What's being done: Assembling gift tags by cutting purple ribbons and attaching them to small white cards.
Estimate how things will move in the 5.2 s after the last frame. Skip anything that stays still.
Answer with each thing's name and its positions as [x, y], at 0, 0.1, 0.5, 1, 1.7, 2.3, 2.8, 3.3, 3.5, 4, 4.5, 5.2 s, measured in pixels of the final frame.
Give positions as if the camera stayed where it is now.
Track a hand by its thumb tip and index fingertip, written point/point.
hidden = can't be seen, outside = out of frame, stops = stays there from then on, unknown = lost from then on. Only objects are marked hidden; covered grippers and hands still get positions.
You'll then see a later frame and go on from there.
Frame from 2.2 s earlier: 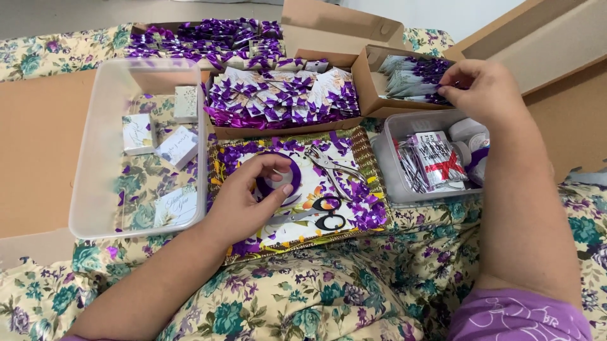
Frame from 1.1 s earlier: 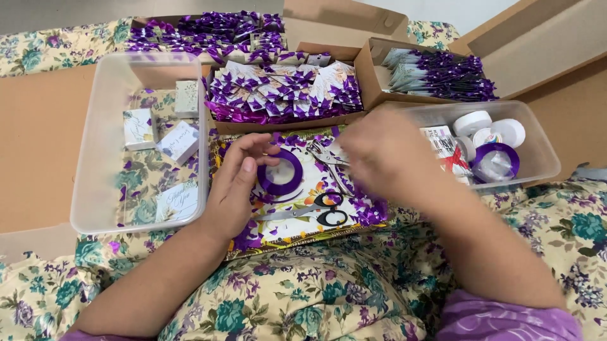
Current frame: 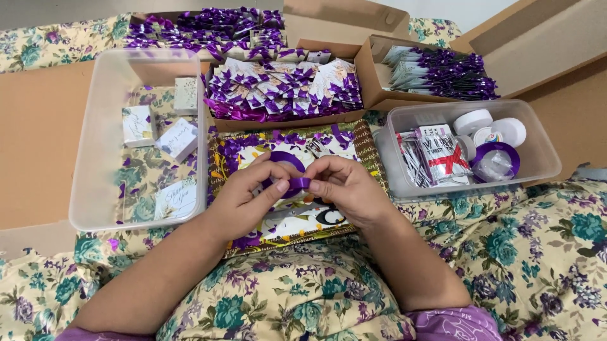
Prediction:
left hand: [288, 181]/[291, 189] [288, 182]/[291, 189] [294, 187]/[295, 190] [290, 186]/[297, 163] [293, 188]/[298, 162] [291, 191]/[298, 158] [285, 180]/[295, 152] [291, 194]/[295, 153] [289, 192]/[293, 152] [289, 189]/[296, 152] [289, 193]/[295, 156] [284, 199]/[298, 203]
right hand: [308, 188]/[305, 180] [308, 187]/[305, 178] [304, 186]/[303, 170] [313, 177]/[308, 166] [310, 179]/[303, 177] [309, 176]/[302, 168] [310, 177]/[308, 164] [309, 177]/[310, 166] [309, 180]/[310, 166] [312, 179]/[312, 165] [304, 185]/[307, 164] [307, 183]/[309, 170]

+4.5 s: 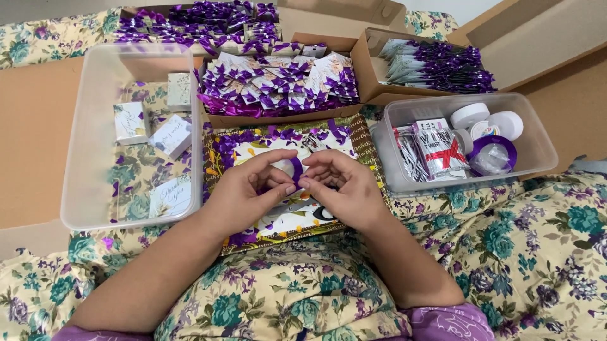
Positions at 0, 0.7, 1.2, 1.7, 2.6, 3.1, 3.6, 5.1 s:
black-handled scissors: [311, 206] [311, 206] [307, 207] [321, 193] [320, 198] [321, 198] [335, 187] [331, 163]
left hand: [287, 192]/[294, 155] [283, 198]/[297, 202] [270, 171]/[279, 156] [259, 165]/[270, 146] [277, 191]/[292, 175] [279, 191]/[293, 176] [271, 177]/[278, 140] [285, 187]/[288, 175]
right hand: [302, 184]/[306, 163] [306, 182]/[308, 169] [328, 202]/[309, 195] [346, 214]/[329, 185] [330, 226]/[317, 194] [339, 221]/[318, 194] [327, 227]/[323, 186] [306, 190]/[314, 171]

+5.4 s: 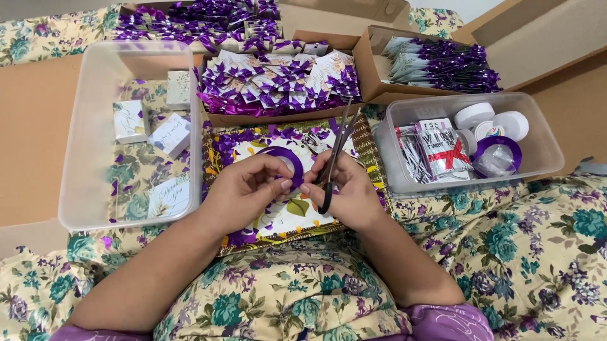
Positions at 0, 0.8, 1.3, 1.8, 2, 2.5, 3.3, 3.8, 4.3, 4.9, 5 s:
black-handled scissors: [333, 161] [338, 165] [313, 179] [308, 188] [309, 188] [310, 187] [321, 175] [323, 180] [299, 164] stops
left hand: [286, 184]/[289, 177] [294, 193]/[298, 183] [287, 180]/[290, 177] [287, 186]/[289, 185] [286, 186]/[289, 185] [282, 189]/[288, 185] [285, 181]/[295, 171] [289, 186]/[292, 180] [291, 200]/[295, 195] [289, 201]/[292, 195] [289, 200]/[291, 192]
right hand: [306, 189]/[315, 171] [309, 191]/[321, 175] [299, 199]/[311, 171] [305, 211]/[315, 181] [307, 209]/[318, 182] [307, 205]/[317, 183] [314, 201]/[325, 179] [335, 204]/[339, 192] [305, 195]/[296, 192] [316, 202]/[313, 193] [311, 206]/[309, 199]

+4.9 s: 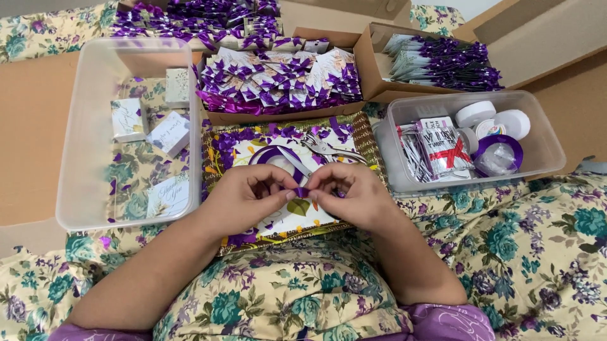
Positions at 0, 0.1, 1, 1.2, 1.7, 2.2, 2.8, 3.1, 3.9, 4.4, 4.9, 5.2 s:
short purple ribbon piece: [301, 192] [299, 194] [290, 180] [289, 179] [290, 180] [296, 182] stops
silver twist tie: hidden hidden hidden hidden hidden hidden hidden hidden hidden [337, 128] [290, 173] [290, 181]
left hand: [287, 200]/[290, 193] [287, 199]/[289, 191] [289, 202]/[285, 184] [286, 193]/[285, 182] [286, 190]/[284, 172] [289, 194]/[289, 182] [287, 192]/[288, 180] [287, 192]/[288, 179] [285, 188]/[291, 179] [288, 190]/[289, 178] stops
right hand: [314, 200]/[311, 192] [310, 205]/[308, 197] [298, 185]/[300, 179] [295, 187]/[295, 180] [300, 189]/[298, 181] [300, 184]/[300, 174] [398, 136]/[396, 124] [413, 163]/[417, 134] [444, 145]/[443, 139] [355, 163]/[348, 142] [298, 190]/[292, 163] [295, 197]/[287, 163]

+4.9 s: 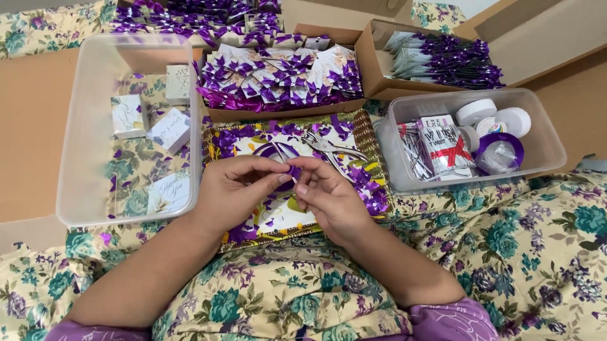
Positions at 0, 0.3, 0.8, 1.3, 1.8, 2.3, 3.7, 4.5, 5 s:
short purple ribbon piece: [293, 172] [294, 175] [297, 177] [298, 181] [298, 180] [297, 184] [292, 183] [295, 186] [291, 181]
silver twist tie: [289, 170] [289, 178] [288, 177] [290, 181] [293, 194] [296, 196] [292, 200] [294, 196] [289, 193]
left hand: [283, 181]/[284, 171] [285, 184]/[285, 172] [286, 190]/[287, 177] [288, 192]/[288, 181] [287, 194]/[290, 183] [286, 192]/[289, 184] [284, 193]/[283, 184] [286, 194]/[286, 184] [282, 192]/[281, 179]
right hand: [298, 187]/[291, 160] [294, 194]/[286, 160] [297, 197]/[292, 158] [295, 198]/[287, 164] [299, 185]/[293, 172] [297, 195]/[293, 173] [304, 186]/[299, 185] [297, 195]/[301, 183] [293, 201]/[292, 194]

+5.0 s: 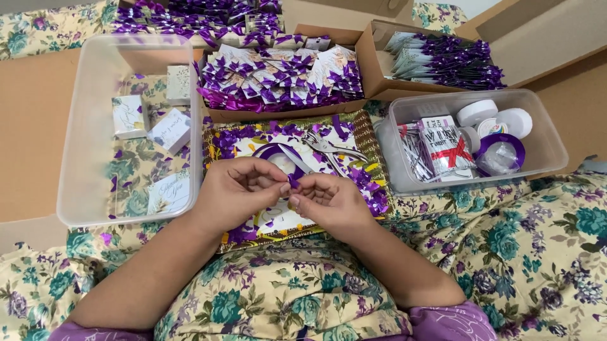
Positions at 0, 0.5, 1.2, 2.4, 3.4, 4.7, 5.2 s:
left hand: [283, 193]/[282, 180] [281, 190]/[277, 178] [277, 180]/[269, 163] [282, 186]/[280, 161] [281, 189]/[281, 165] [281, 180]/[285, 173] [283, 182]/[289, 176]
right hand: [294, 202]/[293, 195] [293, 206]/[292, 202] [290, 209]/[289, 204] [292, 201]/[291, 203] [288, 201]/[285, 204] [297, 201]/[294, 204] [294, 204]/[290, 209]

